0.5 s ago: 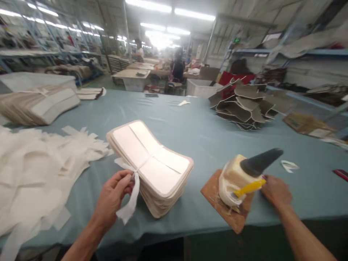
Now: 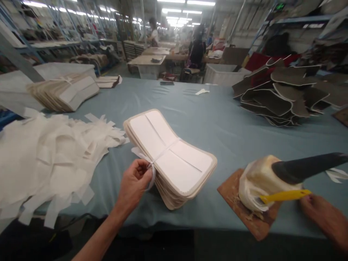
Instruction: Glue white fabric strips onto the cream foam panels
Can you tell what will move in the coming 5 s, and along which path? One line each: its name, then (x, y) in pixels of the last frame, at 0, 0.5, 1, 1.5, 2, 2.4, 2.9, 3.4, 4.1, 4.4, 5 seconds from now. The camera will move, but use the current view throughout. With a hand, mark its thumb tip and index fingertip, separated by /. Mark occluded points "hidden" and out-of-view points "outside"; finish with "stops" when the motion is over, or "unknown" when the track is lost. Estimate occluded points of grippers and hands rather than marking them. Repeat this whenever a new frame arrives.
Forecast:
tied bundle of cream foam panels: (170, 157) (170, 157) (166, 158) (164, 149) stops
red-handled thread snips: hidden hidden hidden (178, 216) (173, 190) (172, 193) (180, 194) (181, 188) (180, 187) (183, 197) (178, 166)
left hand: (156, 169)/(150, 168) (152, 164)/(147, 177) (148, 172)/(146, 187) (161, 174)/(166, 178) (161, 175)/(163, 172) (165, 176)/(163, 175) (163, 170)/(165, 166) (166, 177)/(167, 180) (161, 177)/(161, 180) (160, 176)/(159, 179) (162, 179)/(163, 182)

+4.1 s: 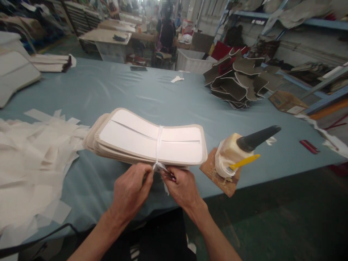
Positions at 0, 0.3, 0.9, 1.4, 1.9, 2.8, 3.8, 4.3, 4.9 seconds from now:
red-handled thread snips: (170, 175) (178, 184) (169, 157) (167, 161) (169, 159) (168, 159) (164, 160) (214, 153) (203, 147)
left hand: (150, 171)/(151, 175) (149, 170)/(149, 174) (151, 173)/(153, 176) (151, 172)/(153, 177) (151, 173)/(153, 177) (143, 164)/(139, 158) (144, 165)/(143, 157) (143, 165)/(141, 155) (96, 142)/(80, 127)
right hand: (163, 174)/(162, 177) (169, 182)/(172, 179) (163, 162)/(167, 157) (162, 163)/(167, 161) (160, 163)/(164, 160) (160, 163)/(164, 158) (159, 164)/(163, 160) (186, 147)/(199, 152) (194, 143)/(192, 149)

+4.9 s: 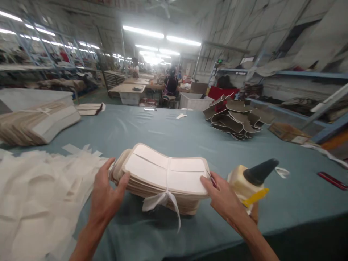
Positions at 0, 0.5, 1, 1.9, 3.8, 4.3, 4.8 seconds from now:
tied bundle of cream foam panels: (163, 179) (155, 176) (153, 173) (152, 173) (149, 177) (158, 173) (157, 172)
red-handled thread snips: (212, 179) (189, 175) (188, 173) (191, 171) (204, 168) (208, 166) (211, 155)
left hand: (127, 173)/(117, 160) (122, 160)/(120, 157) (130, 160)/(122, 158) (124, 156)/(116, 155) (133, 205)/(135, 191) (142, 199)/(140, 191) (142, 197)/(126, 188)
right hand: (203, 175)/(202, 180) (189, 177)/(193, 180) (188, 174)/(192, 177) (190, 171)/(191, 176) (202, 164)/(195, 171) (203, 163)/(199, 173) (209, 151)/(199, 147)

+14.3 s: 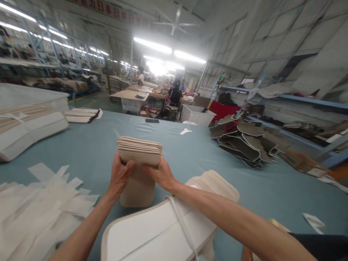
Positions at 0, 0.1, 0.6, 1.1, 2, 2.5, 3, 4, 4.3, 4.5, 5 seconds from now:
tied bundle of cream foam panels: (163, 228) (163, 228) (163, 228) (163, 228) (163, 228) (163, 228) (171, 238) (162, 229) (162, 228) (163, 232) (157, 243)
small stack of cream foam panels: (139, 168) (139, 171) (136, 147) (138, 144) (201, 159) (199, 162) (214, 170) stops
small stack of cream foam panels: hidden hidden hidden hidden hidden hidden (222, 192) (228, 197) (225, 195) (223, 194) (242, 198)
left hand: (134, 158)/(130, 155) (133, 160)/(129, 159) (128, 139)/(128, 144) (126, 138)/(133, 138) (155, 169)/(152, 173) unknown
right hand: (142, 167)/(149, 154) (143, 170)/(147, 157) (150, 154)/(153, 150) (155, 153)/(154, 151) (209, 168)/(204, 159) (215, 167)/(212, 161) (230, 201)/(220, 198) (239, 204)/(222, 201) unknown

